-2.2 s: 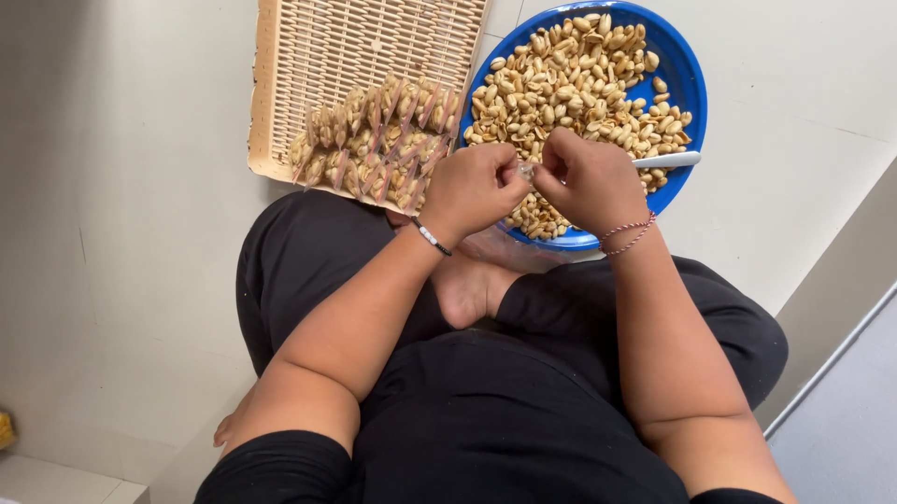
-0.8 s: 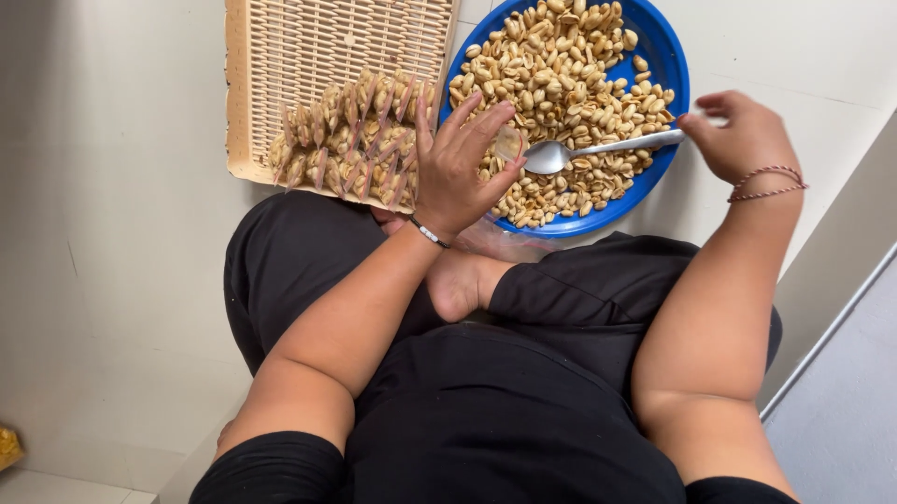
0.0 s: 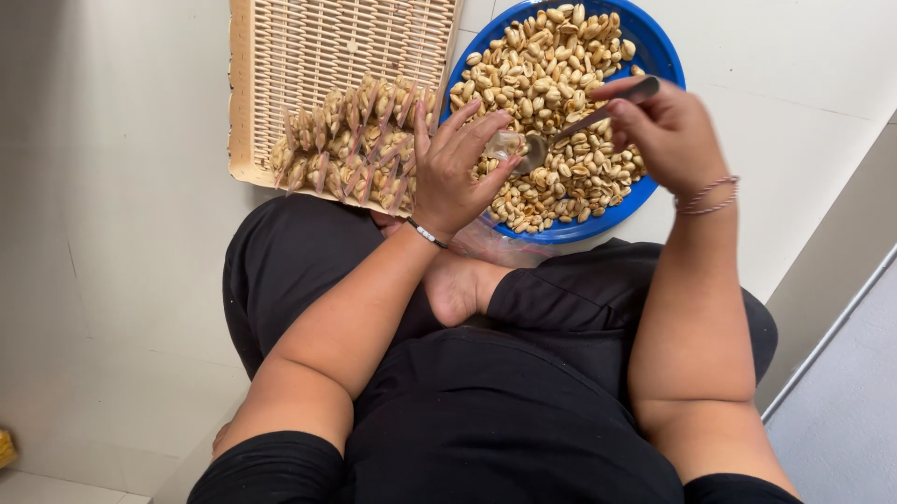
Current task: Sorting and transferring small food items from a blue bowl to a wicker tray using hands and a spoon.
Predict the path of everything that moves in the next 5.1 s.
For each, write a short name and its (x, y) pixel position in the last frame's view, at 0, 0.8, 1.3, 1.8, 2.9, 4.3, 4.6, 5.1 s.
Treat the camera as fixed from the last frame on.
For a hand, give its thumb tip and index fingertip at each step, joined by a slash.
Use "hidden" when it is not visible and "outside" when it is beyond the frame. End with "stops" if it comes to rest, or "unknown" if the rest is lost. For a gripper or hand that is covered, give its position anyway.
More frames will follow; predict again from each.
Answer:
metal spoon: (582, 123) (625, 99) (620, 106) (584, 107) (538, 130) (525, 139) (536, 156) hidden
small clear zip bag: (505, 147) (501, 146) (496, 151) (497, 155) (508, 168) (510, 172) (508, 175) (509, 163)
left hand: (515, 157)/(509, 121) (521, 164)/(505, 113) (512, 164)/(502, 118) (513, 166)/(499, 122) (530, 183)/(519, 126) (528, 183)/(520, 138) (529, 186)/(521, 139) (518, 177)/(511, 133)
right hand: (613, 105)/(600, 97) (668, 68)/(643, 80) (701, 60)/(668, 73) (674, 68)/(645, 77) (619, 126)/(613, 127) (626, 160)/(626, 153) (579, 176)/(581, 166) (709, 123)/(690, 121)

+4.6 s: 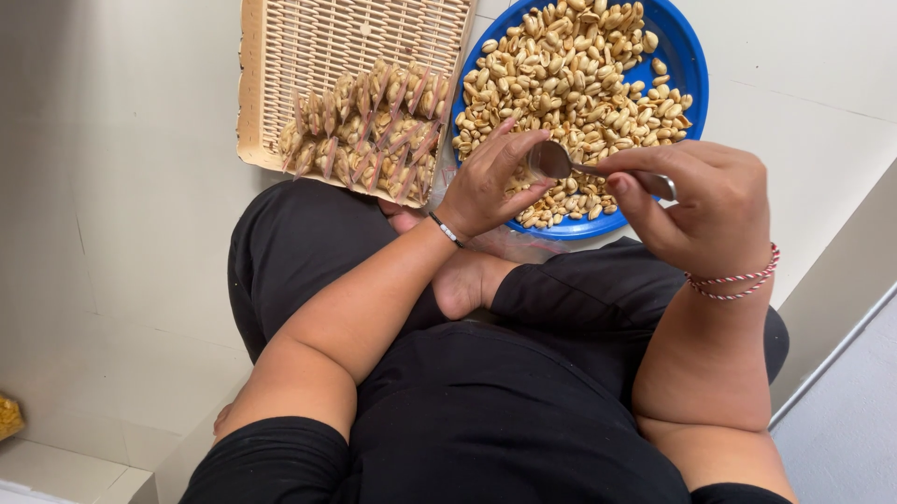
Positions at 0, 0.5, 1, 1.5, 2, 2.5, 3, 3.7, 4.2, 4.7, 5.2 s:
metal spoon: (596, 171) (680, 133) (654, 94) (680, 92) (639, 129) (641, 145) (614, 162) (583, 168) (593, 165) (575, 168) (574, 164)
left hand: (548, 181)/(543, 132) (537, 172)/(532, 126) (540, 168)/(535, 121) (539, 172)/(541, 122) (538, 175)/(542, 119) (538, 174)/(544, 121) (534, 176)/(543, 120) stops
right hand: (604, 175)/(608, 164) (748, 125)/(727, 121) (703, 61)/(679, 73) (755, 52)/(724, 62) (688, 94)/(669, 104) (675, 122)/(668, 128) (633, 151)/(633, 150) (603, 172)/(594, 165) (612, 168)/(607, 165) (591, 177)/(585, 173) (586, 172)/(580, 168)

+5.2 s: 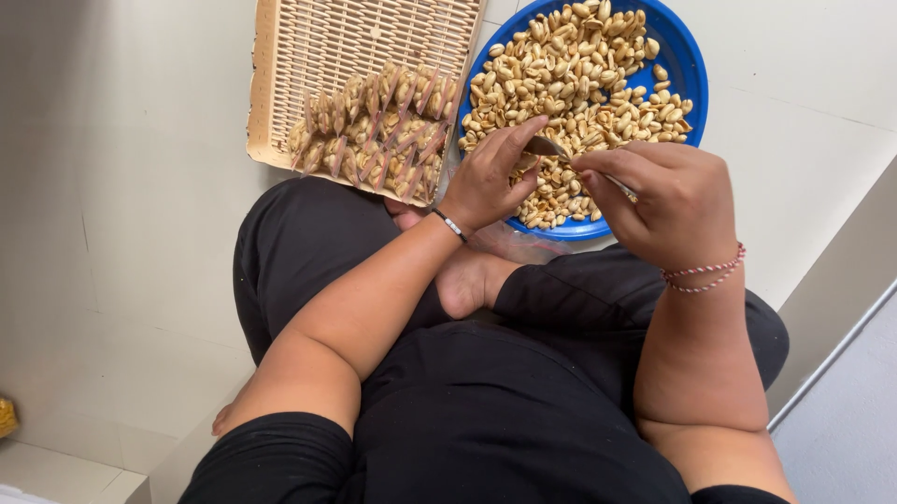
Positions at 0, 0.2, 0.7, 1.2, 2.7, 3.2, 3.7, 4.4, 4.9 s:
metal spoon: (575, 162) (662, 131) (629, 134) (609, 151) (637, 141) stops
small clear zip bag: (524, 161) (525, 158) (520, 154) (506, 150) (525, 156) (527, 164) (525, 168) (535, 168) (536, 172)
left hand: (532, 171)/(541, 117) (533, 168)/(540, 114) (521, 164)/(536, 116) (535, 162)/(522, 103) (528, 165)/(528, 132) (519, 150)/(533, 117) (522, 143)/(528, 109) (532, 153)/(545, 110) (531, 163)/(533, 133)
right hand: (587, 170)/(580, 166) (705, 126)/(697, 124) (660, 183)/(652, 165) (595, 218)/(607, 202) (537, 168)/(537, 168) (536, 162)/(538, 174) (538, 168)/(540, 172) (554, 170)/(553, 161) (551, 174)/(554, 169)

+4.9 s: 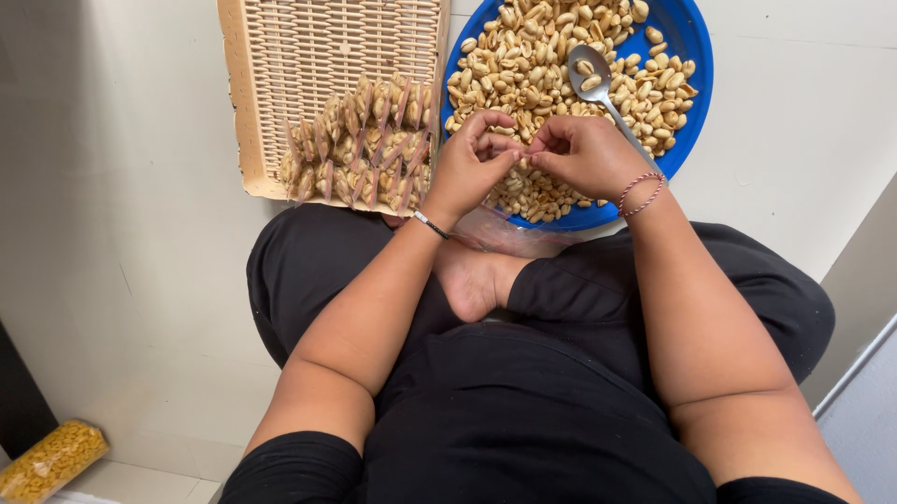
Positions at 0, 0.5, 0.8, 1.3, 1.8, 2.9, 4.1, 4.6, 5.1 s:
small clear zip bag: (520, 165) (517, 166) (516, 166) (528, 146) (517, 122) (530, 131) (518, 136) (521, 121) (513, 129)
left hand: (514, 157)/(510, 125) (508, 159)/(508, 115) (511, 160)/(509, 110) (537, 180)/(522, 131) (519, 154)/(516, 104) (509, 138)/(511, 127) (514, 149)/(512, 130) (503, 129)/(497, 118) (504, 139)/(505, 114)
right hand: (535, 165)/(539, 159) (537, 160)/(540, 157) (529, 163)/(535, 156) (546, 135)/(549, 132) (521, 152)/(533, 135) (545, 144)/(557, 133) (533, 141)/(535, 127) (551, 138)/(549, 128) (529, 146)/(533, 140)

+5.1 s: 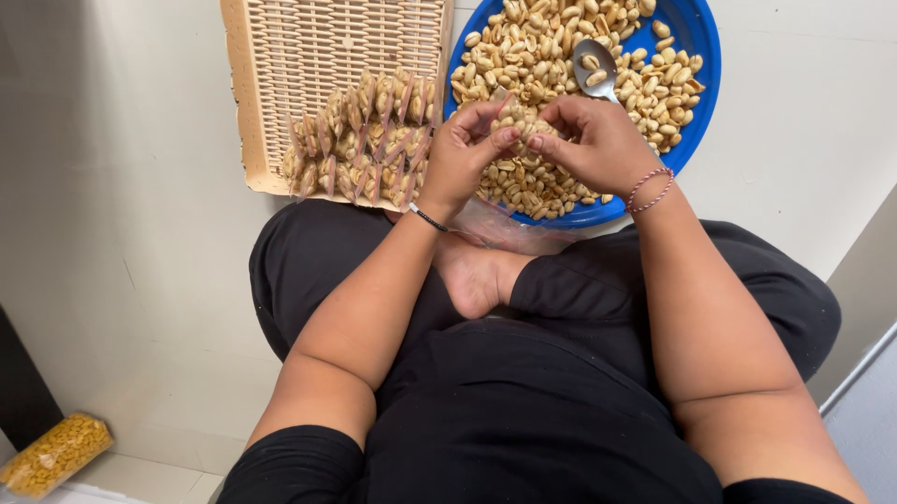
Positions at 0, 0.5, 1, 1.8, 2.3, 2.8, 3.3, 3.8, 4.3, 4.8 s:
small clear zip bag: (520, 125) (374, 93) (291, 137) (289, 130) stops
small clear zip bag: hidden hidden hidden (482, 209) (488, 201) (496, 147) (498, 130) (505, 143) (501, 138) (496, 145)
left hand: (511, 135)/(512, 110) (372, 87)/(364, 88) (277, 137)/(282, 128) (300, 112)/(284, 99) (403, 141)/(392, 118) (479, 147)/(479, 141) (502, 130)/(486, 127) (486, 149)/(479, 155) (526, 141)/(497, 82) (525, 148)/(512, 111)
right hand: (536, 143)/(540, 137) (548, 124)/(542, 103) (540, 128)/(541, 112) (492, 213)/(496, 205) (508, 198)/(508, 198) (524, 150)/(518, 145) (513, 140)/(527, 140) (525, 132)/(535, 132) (516, 134)/(530, 135) (510, 141)/(515, 133)

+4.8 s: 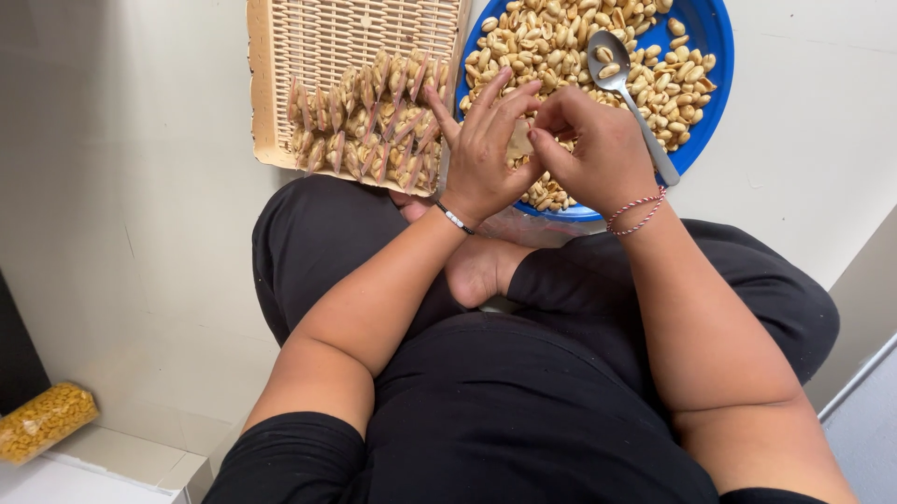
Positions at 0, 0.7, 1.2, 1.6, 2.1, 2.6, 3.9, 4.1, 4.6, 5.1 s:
metal spoon: (632, 106) (632, 106) (632, 106) (632, 106) (632, 106) (632, 106) (668, 91) (712, 80) (692, 79) (659, 92)
small clear zip bag: (521, 139) (519, 129) (517, 134) (514, 132) (511, 131) (515, 128) (484, 116) (496, 118) (511, 135) (514, 134)
left hand: (550, 144)/(541, 104) (532, 138)/(523, 98) (541, 139)/(534, 95) (530, 136)/(527, 96) (540, 139)/(517, 82) (540, 138)/(526, 90) (509, 127)/(490, 77) (522, 131)/(510, 82) (529, 141)/(532, 97) (530, 142)/(533, 97)
right hand: (538, 135)/(545, 127) (528, 145)/(524, 135) (534, 137)/(538, 134) (527, 141)/(531, 140) (532, 135)/(529, 129) (634, 121)/(642, 100) (686, 88)/(692, 87) (802, 48)/(765, 61) (772, 32)/(732, 60) (738, 35)/(695, 71)

